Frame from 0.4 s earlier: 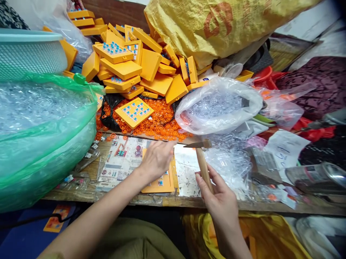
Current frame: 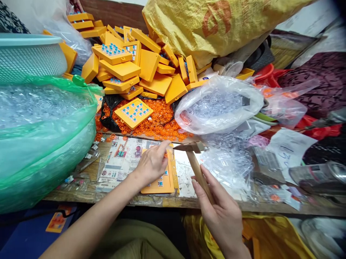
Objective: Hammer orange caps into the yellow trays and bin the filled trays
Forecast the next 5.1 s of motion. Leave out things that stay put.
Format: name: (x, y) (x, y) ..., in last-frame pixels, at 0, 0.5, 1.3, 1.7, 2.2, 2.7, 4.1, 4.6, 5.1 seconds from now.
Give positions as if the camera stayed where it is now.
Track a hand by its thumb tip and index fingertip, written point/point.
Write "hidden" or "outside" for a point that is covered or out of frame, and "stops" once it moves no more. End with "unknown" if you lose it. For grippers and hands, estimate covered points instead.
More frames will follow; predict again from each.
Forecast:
wooden-handled hammer: (199, 175) (184, 175) (204, 179) (188, 178) (183, 176) (183, 175) (188, 181) (191, 176) (183, 175)
left hand: (164, 157)/(171, 144) (164, 160)/(165, 142) (176, 164)/(180, 166) (163, 159)/(168, 143) (164, 159)/(163, 141) (163, 160)/(162, 141) (168, 160)/(168, 156) (163, 159)/(167, 146) (162, 159)/(167, 141)
right hand: (196, 183)/(197, 165) (187, 187)/(184, 168) (198, 179)/(206, 165) (188, 186)/(186, 169) (186, 188)/(183, 169) (186, 186)/(183, 168) (186, 186)/(185, 169) (189, 185)/(188, 166) (187, 185)/(182, 166)

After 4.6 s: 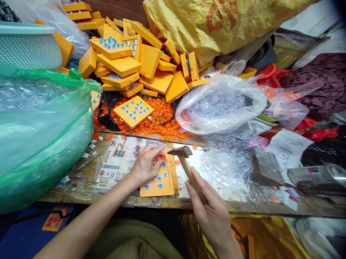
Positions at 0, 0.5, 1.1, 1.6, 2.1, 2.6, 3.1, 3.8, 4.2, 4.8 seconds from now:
wooden-handled hammer: (191, 178) (183, 176) (215, 186) (199, 184) (192, 188) (186, 183) (196, 185) (187, 195) (178, 193) (201, 186)
left hand: (162, 159)/(167, 146) (162, 160)/(167, 141) (179, 166)/(181, 170) (129, 168)/(132, 167) (165, 165)/(170, 148) (164, 166)/(168, 145) (152, 135)/(156, 132) (143, 161)/(147, 153) (156, 172)/(156, 153) (148, 137)/(152, 136)
right hand: (189, 187)/(188, 167) (187, 187)/(183, 167) (205, 176)/(216, 162) (194, 191)/(198, 174) (189, 196)/(189, 177) (190, 196)/(187, 177) (192, 192)/(195, 176) (183, 203)/(183, 183) (183, 205)/(177, 184) (193, 194)/(200, 177)

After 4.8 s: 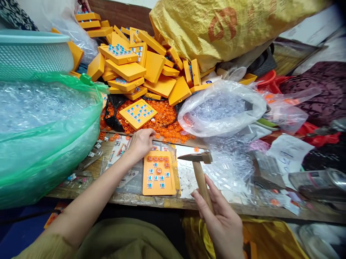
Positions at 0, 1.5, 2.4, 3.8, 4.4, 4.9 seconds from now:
wooden-handled hammer: (203, 186) (203, 191) (182, 201) (199, 197) (185, 198) (232, 197)
left hand: (151, 138)/(156, 137) (152, 147)/(155, 147) (156, 178)/(159, 154) (164, 161)/(171, 151) (159, 179)/(166, 159) unknown
right hand: (195, 194)/(202, 177) (196, 198)/(201, 183) (184, 213)/(181, 192) (193, 206)/(198, 187) (194, 216)/(190, 194) (219, 195)/(238, 184)

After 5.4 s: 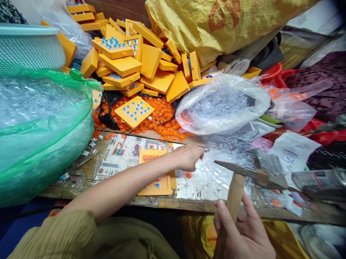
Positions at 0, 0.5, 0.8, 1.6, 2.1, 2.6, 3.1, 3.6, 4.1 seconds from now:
wooden-handled hammer: (233, 204) (223, 205) (222, 203) (182, 209) (170, 207) (178, 208) (168, 206) (189, 189) (180, 193)
small orange cap: (189, 175) hidden hidden (143, 187) (143, 185) (141, 185) (144, 185) (144, 185) (147, 189)
left hand: (191, 166)/(200, 160) (192, 186)/(193, 188) (195, 184)/(190, 178) (139, 189)/(146, 182) (139, 187)/(145, 177) (142, 186)/(141, 172) (144, 184)/(140, 168) (140, 173)/(133, 163) (156, 163)/(154, 155)
right hand: (216, 200)/(239, 190) (209, 202)/(230, 189) (208, 202)/(229, 190) (181, 226)/(182, 205) (174, 225)/(170, 201) (176, 222)/(174, 202) (176, 226)/(167, 201) (179, 171)/(184, 158) (181, 167)/(176, 160)

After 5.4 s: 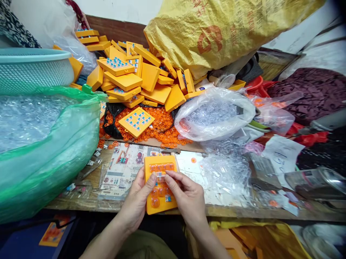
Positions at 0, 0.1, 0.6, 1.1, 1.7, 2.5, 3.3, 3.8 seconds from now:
yellow plastic tray: (161, 183) (161, 184) (163, 180) (159, 178) (157, 178) (157, 183) (159, 177) (154, 173)
small orange cap: (155, 203) (155, 204) (154, 200) (150, 193) (148, 193) (151, 206) (148, 194) hidden
clear plastic key cover: hidden hidden hidden hidden (168, 171) (169, 183) (168, 176) (163, 172)
long clear plastic cover: hidden hidden hidden hidden hidden hidden (211, 151) (195, 159)
left hand: (157, 173)/(154, 161) (157, 173)/(154, 161) (160, 170)/(155, 159) (154, 163)/(152, 158) (151, 164)/(151, 159) (153, 175)/(149, 162) (156, 176)/(148, 159) (164, 191)/(141, 156)
right hand: (166, 178)/(165, 173) (168, 178)/(166, 174) (165, 169)/(172, 154) (190, 116)/(192, 113) (175, 178)/(166, 178) (166, 185)/(163, 169) (207, 155)/(206, 146) (198, 162)/(202, 158)

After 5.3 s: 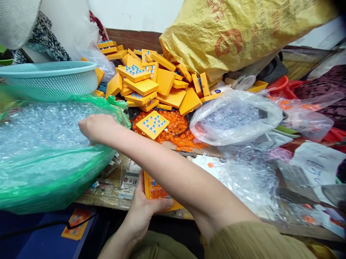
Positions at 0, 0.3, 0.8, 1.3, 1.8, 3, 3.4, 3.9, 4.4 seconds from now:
yellow plastic tray: (159, 191) (163, 195) (170, 199) (169, 195) (169, 188) (174, 190) (164, 186) (146, 182) (125, 177)
yellow plastic tray: (152, 124) (152, 124) (152, 124) (152, 124) (152, 124) (152, 124) (152, 124) (153, 124) (175, 171)
clear plastic key cover: hidden hidden hidden (92, 124) (183, 187) hidden hidden hidden hidden
left hand: (174, 200)/(152, 166) (178, 206)/(156, 166) (182, 213)/(160, 170) (179, 212)/(160, 171) (177, 207)/(159, 171) (160, 191)/(157, 171) (153, 184)/(149, 171) unknown
right hand: (89, 127)/(85, 133) (98, 133)/(92, 137) (100, 140)/(99, 143) (93, 130)/(87, 125) (197, 192)/(186, 186) (169, 194)/(189, 167) (156, 191)/(170, 166) (153, 128)/(153, 129) (176, 143)/(174, 142)

